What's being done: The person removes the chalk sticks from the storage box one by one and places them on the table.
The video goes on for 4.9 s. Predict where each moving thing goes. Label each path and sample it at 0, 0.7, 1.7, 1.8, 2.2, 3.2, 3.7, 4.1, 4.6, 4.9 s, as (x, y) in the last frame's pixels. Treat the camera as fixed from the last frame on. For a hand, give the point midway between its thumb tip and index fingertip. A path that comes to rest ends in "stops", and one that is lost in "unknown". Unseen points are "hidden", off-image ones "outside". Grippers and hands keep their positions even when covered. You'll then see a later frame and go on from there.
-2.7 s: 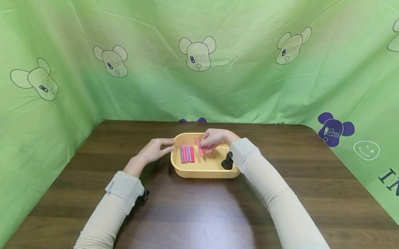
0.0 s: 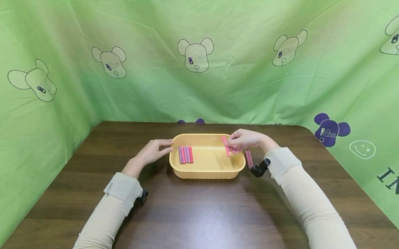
pink chalk stick: (226, 146) (236, 145) (247, 145) (249, 146) (252, 148) (256, 158) (255, 158) stops
right hand: (238, 147) (248, 147) (258, 147) (260, 148) (264, 150) (268, 159) (266, 159) (265, 160) (265, 159) (262, 154)

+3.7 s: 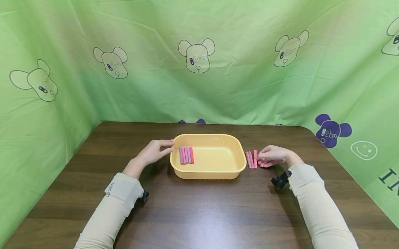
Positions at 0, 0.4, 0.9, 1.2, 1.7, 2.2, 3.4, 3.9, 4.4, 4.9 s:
right hand: (267, 160) (266, 160) (266, 160) (263, 155) (248, 142) (229, 140) (210, 147) (207, 152) (205, 155) (204, 155)

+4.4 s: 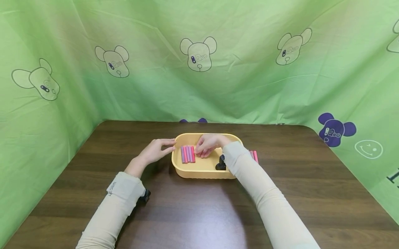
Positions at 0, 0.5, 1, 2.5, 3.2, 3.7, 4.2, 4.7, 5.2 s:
bright red-pink chalk stick: (193, 154) (193, 154) (194, 154) (200, 146) (206, 143) (210, 142) (217, 142) (225, 143) (234, 143)
right hand: (207, 154) (205, 154) (205, 154) (211, 147) (218, 144) (222, 144) (228, 144) (237, 144) (246, 145)

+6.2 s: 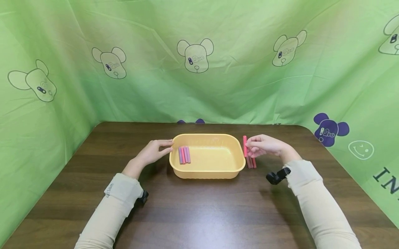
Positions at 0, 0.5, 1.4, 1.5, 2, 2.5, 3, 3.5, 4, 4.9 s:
bright red-pink chalk stick: (245, 146) (252, 149) (258, 157) stops
right hand: (257, 147) (264, 150) (268, 157) (268, 157) (267, 159) (267, 158) (259, 148) (240, 140) (223, 141) (211, 144)

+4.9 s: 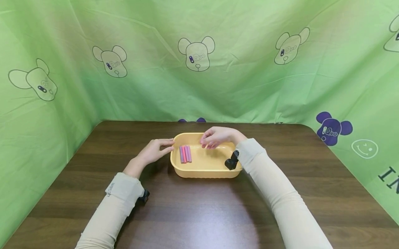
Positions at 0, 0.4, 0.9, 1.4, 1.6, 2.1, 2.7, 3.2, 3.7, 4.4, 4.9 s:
lilac chalk stick: (190, 154) (190, 154) (190, 154) (190, 154) (190, 154) (190, 154) (189, 154) (190, 154) (193, 147) (200, 143) (206, 142)
right hand: (212, 143) (209, 145) (205, 150) (203, 153) (202, 153) (201, 153) (201, 153) (202, 152) (204, 147) (211, 142) (217, 142)

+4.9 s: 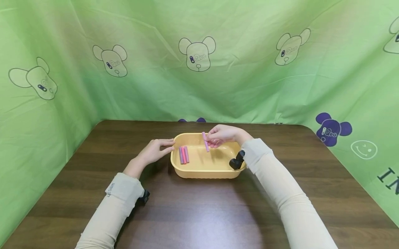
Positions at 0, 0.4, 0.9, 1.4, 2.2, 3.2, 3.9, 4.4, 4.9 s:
lilac chalk stick: (206, 142) (207, 142) (214, 142) (219, 143) (232, 144) (253, 145) (262, 154) (261, 157) (260, 157)
right hand: (217, 142) (218, 142) (224, 142) (231, 143) (243, 144) (265, 145) (274, 153) (272, 157) (271, 158)

